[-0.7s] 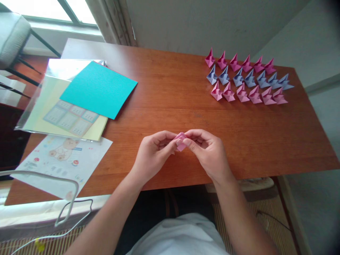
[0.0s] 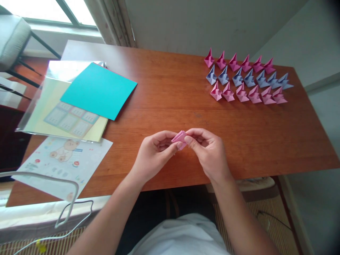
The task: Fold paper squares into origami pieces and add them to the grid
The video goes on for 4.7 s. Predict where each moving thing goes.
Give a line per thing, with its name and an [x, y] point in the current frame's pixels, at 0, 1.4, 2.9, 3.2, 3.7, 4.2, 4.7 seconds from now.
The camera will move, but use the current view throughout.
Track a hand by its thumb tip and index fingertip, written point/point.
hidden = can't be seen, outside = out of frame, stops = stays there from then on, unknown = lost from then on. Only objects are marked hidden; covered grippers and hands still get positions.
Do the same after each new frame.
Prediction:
pink origami boat: [180, 140] [177, 138] [173, 136] [179, 139] [179, 137] [179, 138] [174, 133]
left hand: [187, 146]/[184, 141] [185, 142]/[179, 143] [179, 137]/[176, 141] [187, 144]/[180, 144] [182, 139]/[179, 145] [182, 139]/[179, 142] [175, 135]/[178, 135]
right hand: [184, 138]/[184, 136] [183, 139]/[181, 136] [180, 140]/[180, 143] [182, 141]/[183, 147] [183, 139]/[183, 145] [183, 140]/[182, 142] [175, 142]/[173, 140]

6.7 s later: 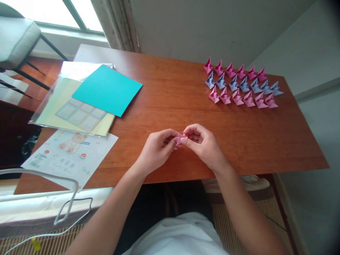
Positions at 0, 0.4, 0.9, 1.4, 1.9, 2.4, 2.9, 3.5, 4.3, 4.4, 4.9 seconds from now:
left hand: [181, 140]/[184, 142] [181, 137]/[183, 141] [180, 133]/[183, 135] stops
right hand: [178, 139]/[183, 136] [179, 139]/[182, 137] [181, 137]/[183, 133] [179, 135]/[182, 134] [180, 136]/[181, 135] [179, 135]/[182, 136] [178, 136]/[181, 136] [187, 130]/[183, 137] [180, 136]/[180, 144] stops

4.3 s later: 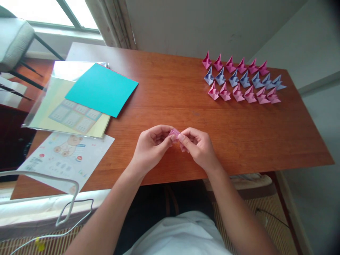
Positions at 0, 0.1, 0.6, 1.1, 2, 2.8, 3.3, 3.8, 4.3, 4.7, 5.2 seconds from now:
left hand: [182, 137]/[178, 135] [182, 137]/[179, 135] [185, 138]/[181, 135] [183, 142]/[175, 149] [183, 139]/[177, 139] [180, 132]/[176, 136] [179, 132]/[172, 138] [179, 133]/[175, 135] [181, 134]/[176, 137] stops
right hand: [178, 135]/[179, 144] [178, 136]/[178, 144] [179, 136]/[179, 142] [181, 137]/[178, 143] [178, 136]/[178, 143] [185, 132]/[183, 138] [183, 133]/[183, 139] [184, 134]/[182, 141] [181, 138]/[181, 142] [182, 139]/[185, 146] [179, 140]/[179, 140]

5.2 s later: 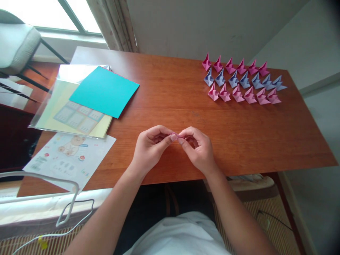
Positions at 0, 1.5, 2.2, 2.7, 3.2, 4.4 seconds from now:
pink origami boat: [176, 136] [175, 133] [177, 135] [178, 134] [180, 135] [183, 132]
left hand: [181, 139]/[175, 139] [173, 133]/[175, 134] stops
right hand: [178, 140]/[179, 141] [180, 134]/[176, 135] [181, 135]/[176, 138] [186, 135]/[184, 137] [187, 136]/[184, 137] [195, 132]/[193, 133]

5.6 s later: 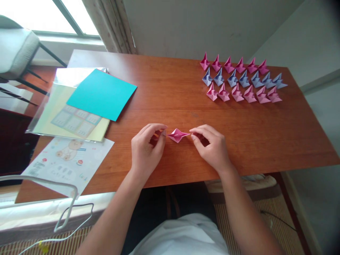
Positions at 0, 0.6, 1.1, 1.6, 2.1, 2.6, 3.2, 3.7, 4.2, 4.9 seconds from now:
pink origami boat: [177, 135] [182, 131] [306, 96] [286, 94] stops
teal paper square: [102, 94] [102, 94] [102, 94] [102, 94] [102, 94] [102, 94] [102, 94] [96, 88] [95, 89] [96, 91]
left hand: [164, 133]/[168, 131] [165, 133]/[169, 132] [171, 137]/[173, 136] [170, 136]/[173, 136] [170, 136]/[173, 136] [169, 137]/[174, 137] [129, 108]/[123, 94] [120, 106]/[108, 96] stops
right hand: [193, 136]/[189, 135] [197, 134]/[193, 137] [308, 107]/[306, 107] [289, 99]/[296, 99] [296, 97]/[291, 101] [311, 105]/[304, 101] [189, 138]/[185, 142] [191, 136]/[188, 140] stops

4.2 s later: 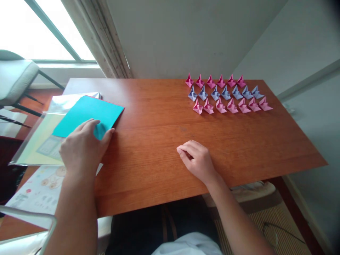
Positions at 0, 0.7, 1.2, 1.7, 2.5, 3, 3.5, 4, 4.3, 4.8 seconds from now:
teal paper square: [90, 113] [90, 115] [91, 116] [90, 129] [163, 150] [165, 161] [168, 156] stops
stack of teal paper: [90, 113] [90, 113] [92, 118] [90, 124] stops
left hand: [113, 128]/[100, 121] [111, 129]/[100, 121] [101, 133]/[103, 136] [95, 152]/[91, 150] [157, 174]/[161, 172] [153, 171]/[156, 159] [183, 191]/[181, 168] [182, 182]/[179, 160] [183, 182]/[179, 161] [178, 180]/[175, 158]
right hand: [181, 150]/[178, 154] [181, 150]/[178, 154] [180, 151]/[178, 154] [181, 151]/[178, 155] [185, 171]/[181, 161] [187, 166]/[183, 159] [187, 156]/[184, 148] [189, 152]/[183, 143] [185, 153]/[180, 142] [188, 150]/[187, 151]

